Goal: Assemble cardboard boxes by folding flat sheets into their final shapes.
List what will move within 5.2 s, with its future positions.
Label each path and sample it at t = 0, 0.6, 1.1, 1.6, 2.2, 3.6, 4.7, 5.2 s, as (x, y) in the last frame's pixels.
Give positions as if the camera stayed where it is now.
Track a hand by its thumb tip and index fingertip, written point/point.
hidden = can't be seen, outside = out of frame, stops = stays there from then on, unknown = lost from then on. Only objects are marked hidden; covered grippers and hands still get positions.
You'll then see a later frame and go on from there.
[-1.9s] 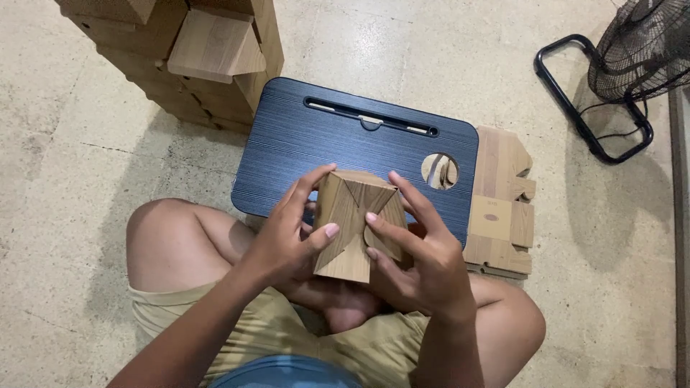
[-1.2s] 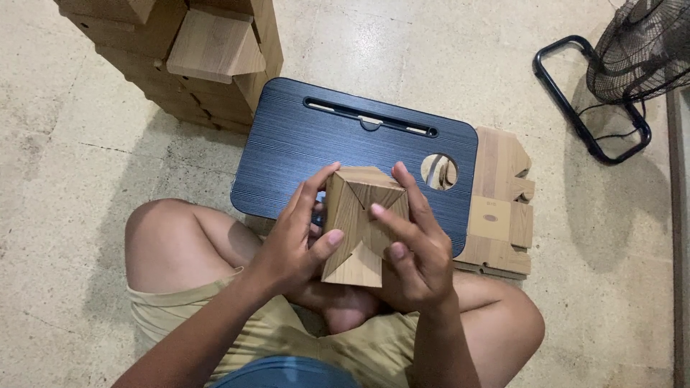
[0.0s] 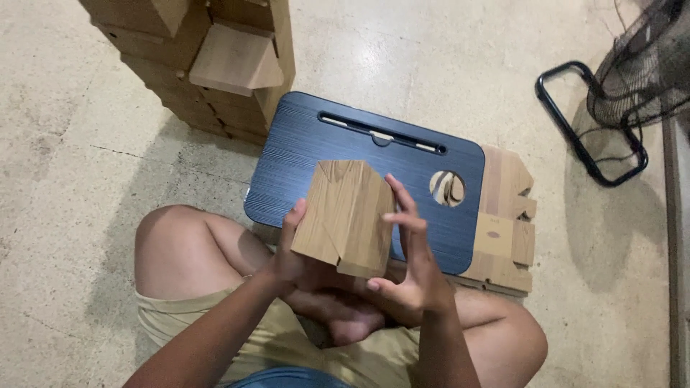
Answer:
wood-grain cardboard box: (345, 218) (274, 63) (226, 42) (235, 36) (359, 167) (369, 158) stops
wood-grain cardboard box: (235, 65) (235, 65) (235, 65) (235, 65) (235, 65) (248, 165) (326, 223) (311, 221)
left hand: (299, 211)/(345, 194) (219, 195)/(233, 186) (224, 190)/(241, 186) (228, 189)/(243, 184) (293, 198)/(290, 193) (291, 201)/(193, 159) (310, 241)/(308, 179) (303, 236)/(303, 173)
right hand: (363, 290)/(382, 216) (292, 115)/(307, 59) (245, 76)/(245, 28) (253, 73)/(257, 31) (359, 199)/(380, 143) (250, 189)/(294, 150) (349, 223)/(363, 200) (345, 257)/(351, 189)

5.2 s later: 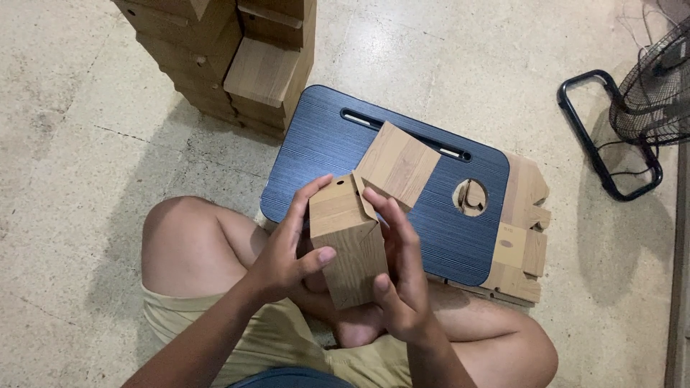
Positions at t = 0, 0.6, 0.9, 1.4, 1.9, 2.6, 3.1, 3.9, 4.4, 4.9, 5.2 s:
wood-grain cardboard box: (397, 166) (397, 166) (397, 166) (397, 166) (397, 166) (397, 166) (339, 96) (261, 39) stops
wood-grain cardboard box: (349, 239) (328, 219) (294, 157) (260, 61) (256, 58) (255, 76) stops
left hand: (333, 250)/(329, 177) (346, 275)/(289, 184) (323, 212)/(222, 141) (272, 176)/(263, 157) (271, 173)/(267, 159) (284, 179)/(281, 169) (283, 179)/(282, 172) (285, 179)/(283, 175) (292, 188)/(290, 180) (330, 213)/(321, 193) (335, 213)/(326, 196)
right hand: (383, 280)/(387, 203) (379, 250)/(372, 182) (319, 190)/(329, 137) (279, 96)/(281, 54) (269, 94)/(273, 52) (399, 222)/(421, 170) (342, 146)/(370, 95) (268, 68)/(293, 17) (349, 289)/(358, 279) outside/(428, 380) (435, 335)/(433, 324)

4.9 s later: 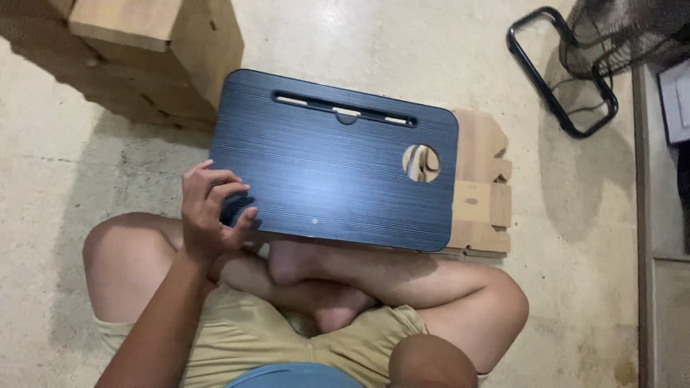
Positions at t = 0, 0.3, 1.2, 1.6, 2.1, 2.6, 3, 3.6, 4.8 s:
flat die-cut cardboard sheet: (479, 183) (479, 183) (479, 183) (479, 183) (479, 183) (468, 181) (466, 181) (467, 180) (285, 173)
left hand: (259, 211)/(246, 192) (266, 210)/(254, 193) (263, 213)/(252, 197) (258, 214)/(249, 197) (263, 213)/(254, 199) (267, 214)/(257, 200) (269, 214)/(257, 202) (271, 216)/(258, 202) (304, 222)/(299, 207)
right hand: (399, 371)/(400, 351) (411, 301)/(408, 291) unknown

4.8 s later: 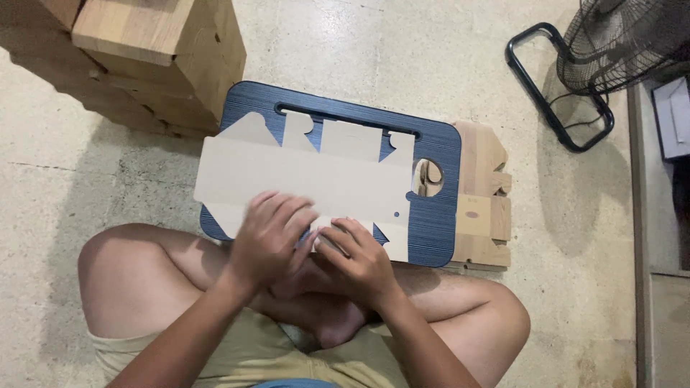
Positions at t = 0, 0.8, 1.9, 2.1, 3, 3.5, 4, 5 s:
flat die-cut cardboard sheet: (310, 185) (312, 189) (300, 188) (303, 191) (304, 194) (288, 191) (298, 192) (325, 211)
left hand: (320, 232)/(316, 217) (352, 206)/(356, 169) (294, 195)/(293, 162) (296, 196)/(298, 164) (280, 164)/(296, 148) (294, 209)/(296, 179) (274, 196)/(263, 169) (362, 248)/(364, 206)
right hand: (314, 260)/(314, 244) (382, 258)/(395, 210) (334, 234)/(349, 202) (325, 251)/(354, 196) (383, 239)/(367, 213) (307, 254)/(321, 212) (299, 266)/(311, 221) (409, 263)/(429, 208)

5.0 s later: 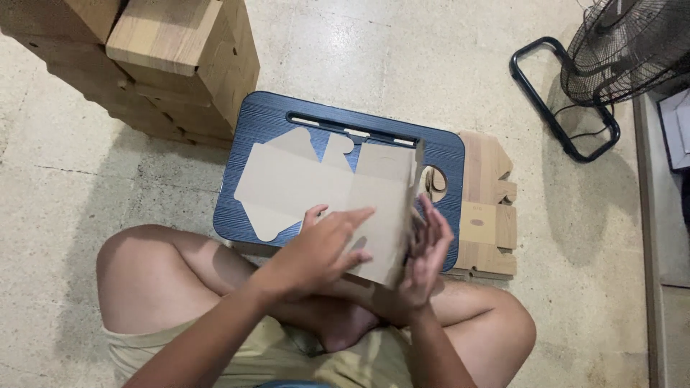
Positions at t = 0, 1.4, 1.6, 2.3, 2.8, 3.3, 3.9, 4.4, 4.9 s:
flat die-cut cardboard sheet: (334, 205) (362, 201) (362, 200) (329, 194) stops
left hand: (368, 248)/(371, 209) (346, 249)/(328, 199) (321, 242)/(315, 193) (335, 227)/(350, 208) (339, 225)/(349, 208) (321, 212)/(333, 198) (314, 202)/(329, 185) (294, 192)/(303, 180) (290, 196)/(299, 182)
right hand: (414, 263)/(433, 212) (415, 224)/(419, 196) (414, 225)/(420, 198) (410, 267)/(397, 236) (399, 230)/(414, 197) (372, 256)/(377, 223) (372, 225)/(372, 203) (361, 228)/(356, 190) (305, 244)/(297, 225)

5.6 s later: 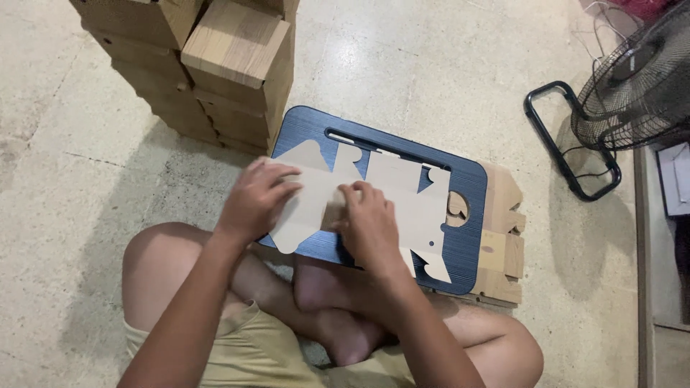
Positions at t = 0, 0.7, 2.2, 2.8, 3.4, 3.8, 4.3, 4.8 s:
left hand: (293, 192)/(300, 189) (284, 196)/(290, 193) (294, 202)/(295, 181) (325, 215)/(303, 186) (337, 223)/(307, 180) stops
right hand: (336, 233)/(340, 191) (297, 240)/(288, 216) (318, 196)/(314, 176) (350, 211)/(351, 149) (333, 211)/(341, 189) (396, 214)/(402, 158) (405, 205)/(410, 174) (401, 229)/(401, 206)

